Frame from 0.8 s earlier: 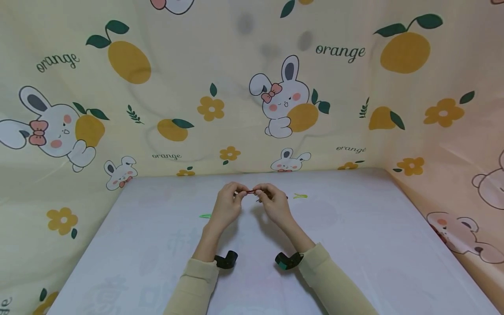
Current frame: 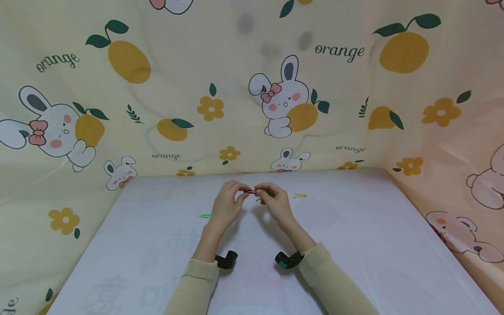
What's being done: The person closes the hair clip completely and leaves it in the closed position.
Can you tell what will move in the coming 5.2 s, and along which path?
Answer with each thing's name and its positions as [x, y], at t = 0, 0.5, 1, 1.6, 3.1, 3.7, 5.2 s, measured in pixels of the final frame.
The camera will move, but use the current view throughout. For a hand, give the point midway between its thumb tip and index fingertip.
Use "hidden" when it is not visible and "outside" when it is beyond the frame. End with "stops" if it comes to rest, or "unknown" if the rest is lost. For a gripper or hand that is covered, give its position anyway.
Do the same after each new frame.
red snap hair clip: [251, 191] [250, 190] [249, 196] [248, 203] [244, 214] stops
left hand: [253, 192] [251, 191] [250, 197] [248, 204] [244, 214] [246, 211] [261, 195]
right hand: [261, 189] [259, 190] [258, 195] [257, 205] [253, 213] [254, 208] [275, 185]

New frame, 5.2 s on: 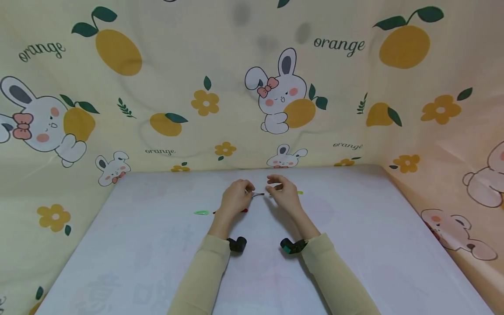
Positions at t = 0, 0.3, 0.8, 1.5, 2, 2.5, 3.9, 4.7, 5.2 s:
red snap hair clip: [258, 194] [259, 194] [259, 194] [259, 194] [259, 191] [260, 185] [257, 174] [255, 177] [255, 179]
left hand: [257, 192] [259, 194] [259, 195] [258, 194] [259, 191] [259, 186] [257, 174] [255, 177] [254, 178]
right hand: [272, 182] [271, 185] [269, 190] [269, 194] [269, 190] [269, 184] [268, 174] [265, 177] [265, 179]

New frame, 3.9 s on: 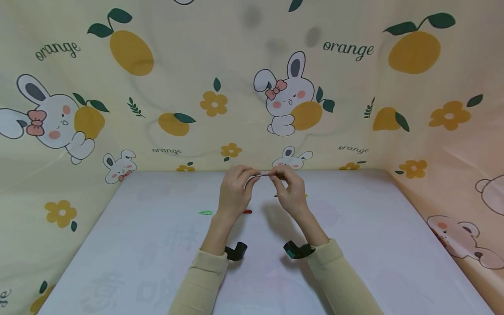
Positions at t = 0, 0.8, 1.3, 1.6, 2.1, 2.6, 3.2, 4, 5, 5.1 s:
red snap hair clip: [264, 175] [262, 178] [261, 180] [261, 181] [261, 184] [263, 183] [265, 182] [267, 183] [267, 202] [266, 204]
left hand: [263, 175] [261, 178] [260, 179] [261, 180] [260, 183] [262, 182] [265, 182] [267, 183] [267, 202] [266, 204]
right hand: [275, 175] [272, 178] [271, 180] [272, 180] [270, 182] [273, 181] [275, 181] [275, 185] [276, 204] [276, 206]

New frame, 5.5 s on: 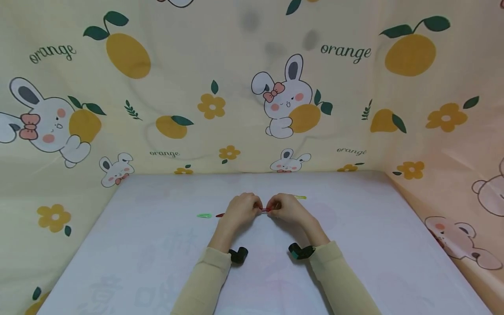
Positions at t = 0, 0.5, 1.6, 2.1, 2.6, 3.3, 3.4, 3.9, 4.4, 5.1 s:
red snap hair clip: [278, 198] [278, 198] [278, 198] [278, 198] [278, 198] [282, 198] [282, 198] [280, 197] [278, 193] [279, 187]
left hand: [265, 210] [265, 212] [267, 204] [270, 190] [277, 191] [280, 197] [280, 197] [279, 196] [276, 193] [277, 186]
right hand: [273, 212] [272, 213] [278, 200] [292, 181] [302, 178] [294, 190] [293, 191] [289, 197] [287, 193] [288, 187]

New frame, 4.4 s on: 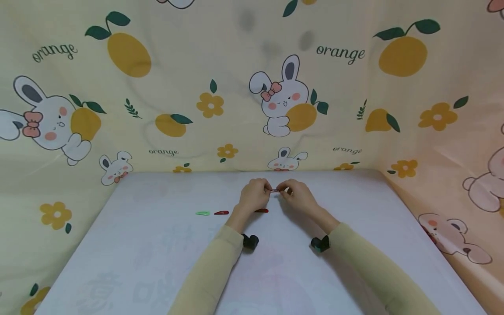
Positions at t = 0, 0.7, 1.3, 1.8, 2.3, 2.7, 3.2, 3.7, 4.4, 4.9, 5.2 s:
red snap hair clip: [275, 191] [275, 184] [277, 181] [281, 184] [279, 187] stops
left hand: [274, 191] [275, 184] [278, 179] [280, 182] [278, 186] [277, 188] [277, 188] [278, 189] stops
right hand: [284, 191] [285, 185] [288, 181] [290, 183] stops

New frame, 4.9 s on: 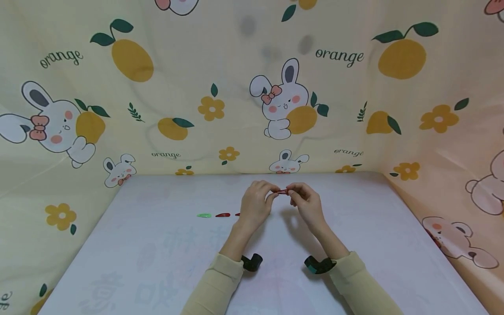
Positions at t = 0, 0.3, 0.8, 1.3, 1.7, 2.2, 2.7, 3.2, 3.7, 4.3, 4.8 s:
red snap hair clip: [283, 192] [282, 191] [284, 191] [284, 198] [284, 203] [283, 209] stops
left hand: [283, 192] [283, 191] [285, 191] [285, 198] [284, 204] [284, 209] [284, 211] [284, 211] [284, 211] [287, 202] [291, 193]
right hand: [293, 189] [291, 189] [292, 191] [293, 197] [293, 203] [292, 209] [291, 212] [291, 212] [292, 207] [302, 187] [308, 193]

